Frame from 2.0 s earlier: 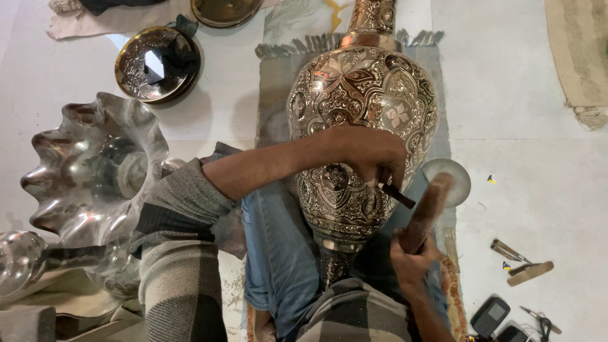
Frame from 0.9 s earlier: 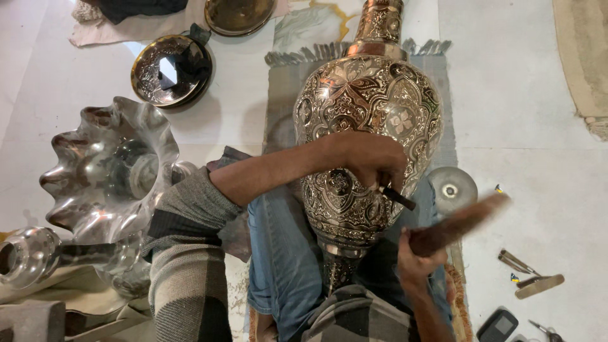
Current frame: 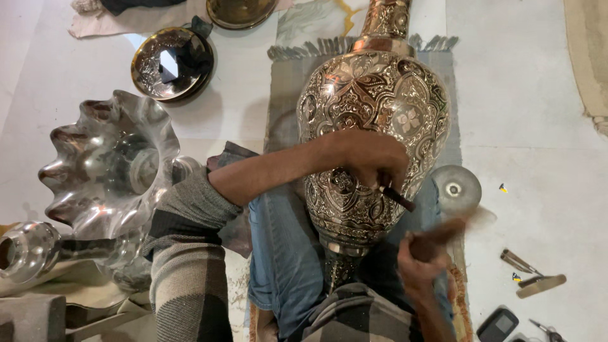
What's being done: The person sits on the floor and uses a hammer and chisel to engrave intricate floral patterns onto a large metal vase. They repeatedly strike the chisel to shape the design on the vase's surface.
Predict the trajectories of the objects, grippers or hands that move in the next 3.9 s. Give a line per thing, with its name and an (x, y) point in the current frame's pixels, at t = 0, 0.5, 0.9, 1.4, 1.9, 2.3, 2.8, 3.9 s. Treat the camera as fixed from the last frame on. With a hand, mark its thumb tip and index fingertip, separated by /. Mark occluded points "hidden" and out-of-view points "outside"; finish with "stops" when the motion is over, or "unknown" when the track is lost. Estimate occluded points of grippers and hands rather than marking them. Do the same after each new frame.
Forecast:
small dark metal chisel: (396, 197) (338, 144) (315, 144) (319, 124) (327, 125) (326, 130) (321, 129) (328, 136)
wooden mallet stick: (445, 234) (450, 218) (392, 148) (335, 73) (339, 84) (328, 94) (309, 90) (344, 96)
left hand: (371, 185)/(390, 194) (356, 147)/(346, 127) (330, 148)/(316, 133) (331, 124)/(316, 110) (339, 130)/(331, 114) (336, 134)/(332, 123) (336, 135)/(328, 121) (336, 141)/(332, 127)
right hand: (405, 236)/(414, 233) (413, 254)/(425, 244) (400, 202)/(416, 189) (372, 95)/(368, 68) (359, 93)/(363, 79) (339, 108)/(347, 88) (349, 106)/(354, 91) (379, 126)/(372, 89)

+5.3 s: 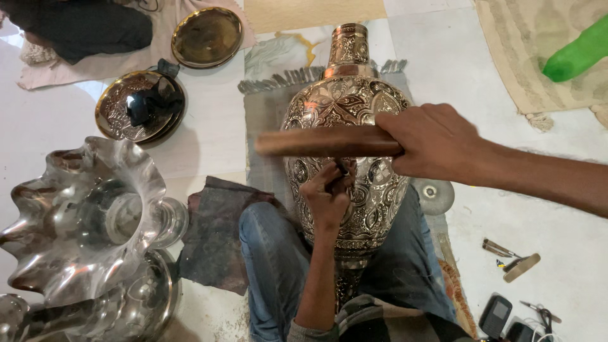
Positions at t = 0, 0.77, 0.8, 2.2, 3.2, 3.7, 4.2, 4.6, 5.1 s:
small dark metal chisel: (341, 166) (317, 156) (317, 150) (349, 137) (362, 129) (365, 128) (372, 132) (377, 135) (380, 139)
wooden mallet stick: (353, 142) (427, 125) (438, 135) (376, 110) (385, 102) (395, 88) (404, 113) (410, 112) (414, 114)
left hand: (344, 176)/(345, 160) (335, 165)/(322, 145) (335, 162)/(320, 141) (355, 139)/(350, 126) (354, 144)/(358, 120) (360, 145)/(363, 123) (359, 149)/(370, 128) (360, 153)/(374, 133) (366, 155)/(379, 136)
right hand: (399, 162)/(394, 140) (418, 173)/(427, 164) (419, 176)/(428, 170) (402, 123)/(402, 113) (413, 127)/(414, 108) (421, 126)/(429, 112) (437, 146)/(439, 134) (440, 150)/(441, 134) (435, 155)/(439, 139)

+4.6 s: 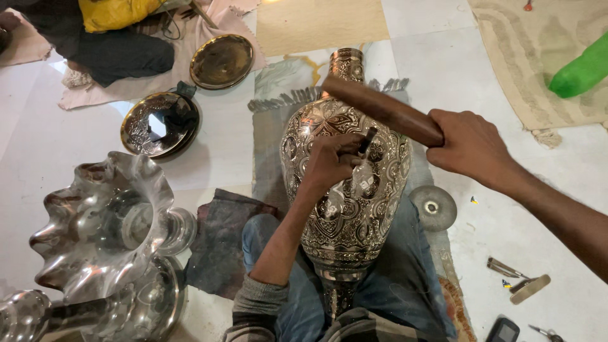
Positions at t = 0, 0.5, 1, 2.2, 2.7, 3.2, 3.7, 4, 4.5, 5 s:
small dark metal chisel: (367, 142) (371, 145) (375, 150) (380, 168) (381, 169) (379, 173) (378, 180) (368, 157) (351, 154) (354, 151)
wooden mallet stick: (399, 116) (403, 118) (418, 126) (443, 173) (418, 177) (427, 189) (413, 203) (450, 158) (382, 138) (389, 113)
left hand: (349, 160)/(363, 139) (356, 163)/(370, 142) (353, 164)/(375, 147) (355, 171)/(381, 163) (356, 173)/(381, 166) (353, 174)/(380, 172) (349, 176)/(379, 175) (349, 170)/(368, 153) (343, 163)/(351, 145) (342, 166)/(350, 147)
right hand: (433, 156)/(434, 139) (427, 161)/(432, 145) (430, 170)/(429, 156) (423, 207)/(431, 199) (413, 215)/(421, 202) (414, 217)/(424, 207) (409, 234)/(419, 228) (423, 198)/(432, 188) (422, 167)/(424, 148) (404, 156)/(407, 140)

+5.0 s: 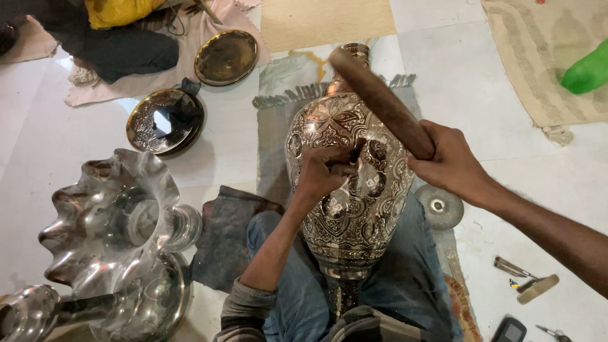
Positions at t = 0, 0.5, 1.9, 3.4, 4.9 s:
small dark metal chisel: (356, 152) (360, 158) (364, 169) (355, 181) (239, 266)
wooden mallet stick: (392, 113) (392, 142) (415, 152) (421, 172) (419, 257)
left hand: (344, 166)/(352, 147) (346, 170)/(362, 153) (346, 180)/(361, 164) (335, 186)/(356, 176) (239, 260)/(244, 255)
right hand: (408, 158)/(411, 141) (423, 180)/(423, 163) (412, 188)/(418, 177) (418, 205)/(429, 199) (407, 275)/(405, 272)

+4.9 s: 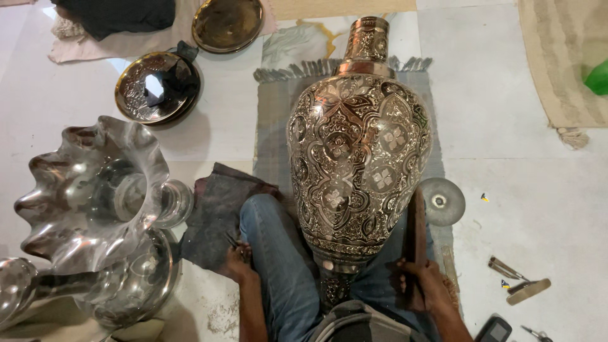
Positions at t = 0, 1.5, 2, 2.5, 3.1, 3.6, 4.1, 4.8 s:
large engraved metal vase: (357, 161) (357, 161) (373, 161) (371, 169) (370, 149) stops
small dark metal chisel: (233, 242) (278, 91) (297, 97) (288, 121) (280, 144) (325, 134) (394, 113) (408, 133)
wooden mallet stick: (416, 247) (486, 127) (466, 113) (500, 100) (519, 141) (436, 243) (420, 239) (451, 186)
left hand: (233, 237)/(238, 232) (292, 80)/(288, 88) (306, 95)/(304, 102) (307, 113)/(311, 108) (289, 152)/(287, 139) (337, 151)/(326, 129) (374, 122)/(404, 101) (384, 133)/(417, 129)
right hand: (402, 263)/(401, 261) (487, 125)/(470, 125) (481, 117)/(450, 116) (480, 128)/(459, 123) (473, 174)/(472, 158) (412, 271)/(421, 267) (401, 272)/(413, 269) (417, 226)/(431, 213)

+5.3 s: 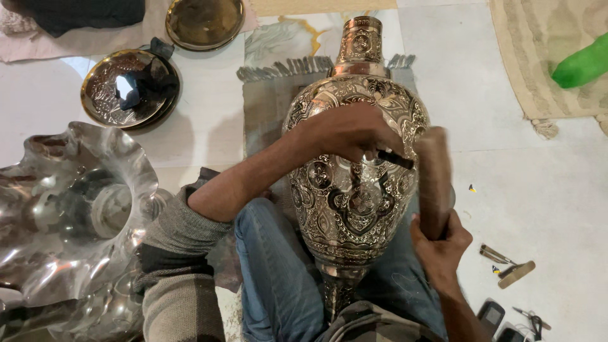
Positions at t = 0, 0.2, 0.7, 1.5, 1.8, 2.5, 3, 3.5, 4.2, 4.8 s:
small dark metal chisel: (394, 159) (395, 158) (392, 151) (386, 147) (384, 143) (377, 134) (369, 128) (363, 122) (348, 121) (342, 117)
wooden mallet stick: (434, 187) (442, 181) (456, 176) (422, 150) (482, 154) (425, 119) (405, 121) (419, 88) (384, 85) (378, 62)
left hand: (370, 154)/(405, 157) (372, 150)/(400, 156) (366, 148)/(385, 149) (364, 145)/(381, 145) (358, 143)/(385, 140) (348, 141)/(375, 130) (347, 138)/(370, 123) (336, 134)/(359, 119) (333, 132)/(350, 110) (326, 133)/(341, 112)
right hand: (416, 215)/(431, 220) (415, 210)/(424, 208) (418, 204)/(432, 194) (415, 199)/(424, 193) (423, 182)/(433, 185) (427, 179)/(432, 164) (426, 174)/(434, 154) (427, 146)/(433, 125) (427, 138)/(433, 119) (415, 124)/(421, 104)

